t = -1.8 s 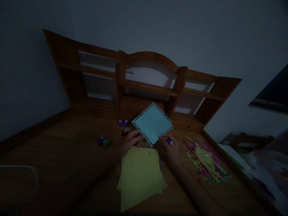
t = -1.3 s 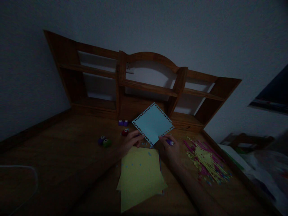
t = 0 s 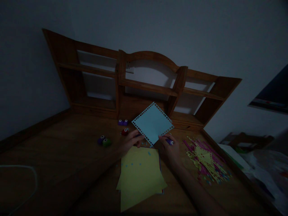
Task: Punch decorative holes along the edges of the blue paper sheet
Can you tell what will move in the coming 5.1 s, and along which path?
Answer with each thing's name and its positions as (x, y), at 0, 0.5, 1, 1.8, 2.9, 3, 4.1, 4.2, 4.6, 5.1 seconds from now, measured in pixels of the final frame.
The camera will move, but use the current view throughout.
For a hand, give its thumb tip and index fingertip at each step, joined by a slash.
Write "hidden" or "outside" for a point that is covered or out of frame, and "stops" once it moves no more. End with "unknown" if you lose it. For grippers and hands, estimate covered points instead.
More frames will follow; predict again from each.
blue paper sheet with punched edges: (153, 124) (152, 124) (152, 124) (152, 123) (151, 124) (145, 127) (140, 125) stops
purple craft punch: (170, 142) (170, 142) (170, 142) (170, 141) (169, 142) (166, 143) (157, 139) (157, 138) stops
left hand: (145, 136)/(146, 133) (145, 136)/(146, 134) (145, 136)/(146, 134) (138, 129)/(140, 131) (144, 135)/(144, 140) (146, 139)/(144, 145) (145, 134)/(140, 144) stops
right hand: (160, 137)/(162, 138) (161, 137)/(162, 138) (161, 137)/(162, 138) (161, 136)/(162, 138) (159, 138)/(161, 139) (156, 140)/(158, 141) (157, 137)/(156, 136) (161, 135)/(157, 135) (159, 137)/(159, 134) (157, 138)/(160, 135)

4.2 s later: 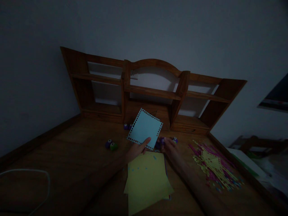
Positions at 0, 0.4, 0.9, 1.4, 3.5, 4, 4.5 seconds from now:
purple craft punch: (162, 142) (165, 140) (165, 141) (163, 145) hidden (161, 147) (161, 147)
purple craft punch: (130, 127) (130, 127) (130, 127) (130, 127) hidden hidden (159, 120)
right hand: (166, 139)/(162, 139) (165, 141)/(164, 138) (162, 142)/(165, 139) (163, 144)/(163, 141) (123, 125)/(124, 123) (114, 123)/(116, 123) (156, 121)/(158, 115)

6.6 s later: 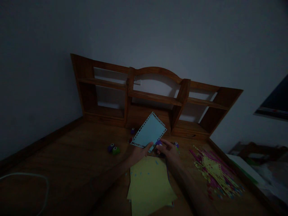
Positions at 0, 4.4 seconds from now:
right hand: (158, 146)/(159, 140) (153, 149)/(155, 147)

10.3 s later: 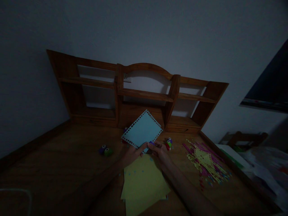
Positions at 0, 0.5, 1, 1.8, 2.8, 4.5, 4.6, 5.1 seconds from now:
blue paper sheet with punched edges: (142, 130) (142, 128) (140, 127) (137, 127) (135, 126) (132, 126) (134, 126) (135, 126)
right hand: (149, 145)/(150, 144) (147, 145)/(149, 143) (147, 145)/(148, 143) (155, 137)/(148, 146) (149, 142)/(150, 148) (154, 142)/(155, 147) (155, 143)/(155, 146) (150, 146)/(151, 140)

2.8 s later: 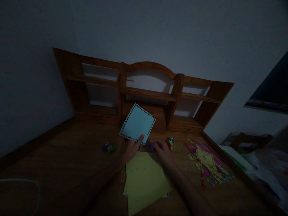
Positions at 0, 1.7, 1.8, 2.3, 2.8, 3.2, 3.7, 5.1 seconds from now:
blue paper sheet with punched edges: (138, 124) (135, 124) (136, 124) (138, 124) (140, 124) (141, 125) (138, 124) (126, 120)
left hand: (144, 135)/(143, 140) (144, 135)/(145, 143) (144, 136)/(145, 144) (145, 136)/(145, 141) (146, 137)/(145, 142) (147, 137)/(145, 142) (143, 134)/(143, 141) (137, 131)/(140, 135)
right hand: (152, 141)/(152, 146) (156, 141)/(157, 146) (157, 141)/(157, 145) (151, 144)/(153, 139) (151, 151)/(149, 145) (152, 150)/(150, 144) (153, 149)/(152, 143) (154, 143)/(153, 143)

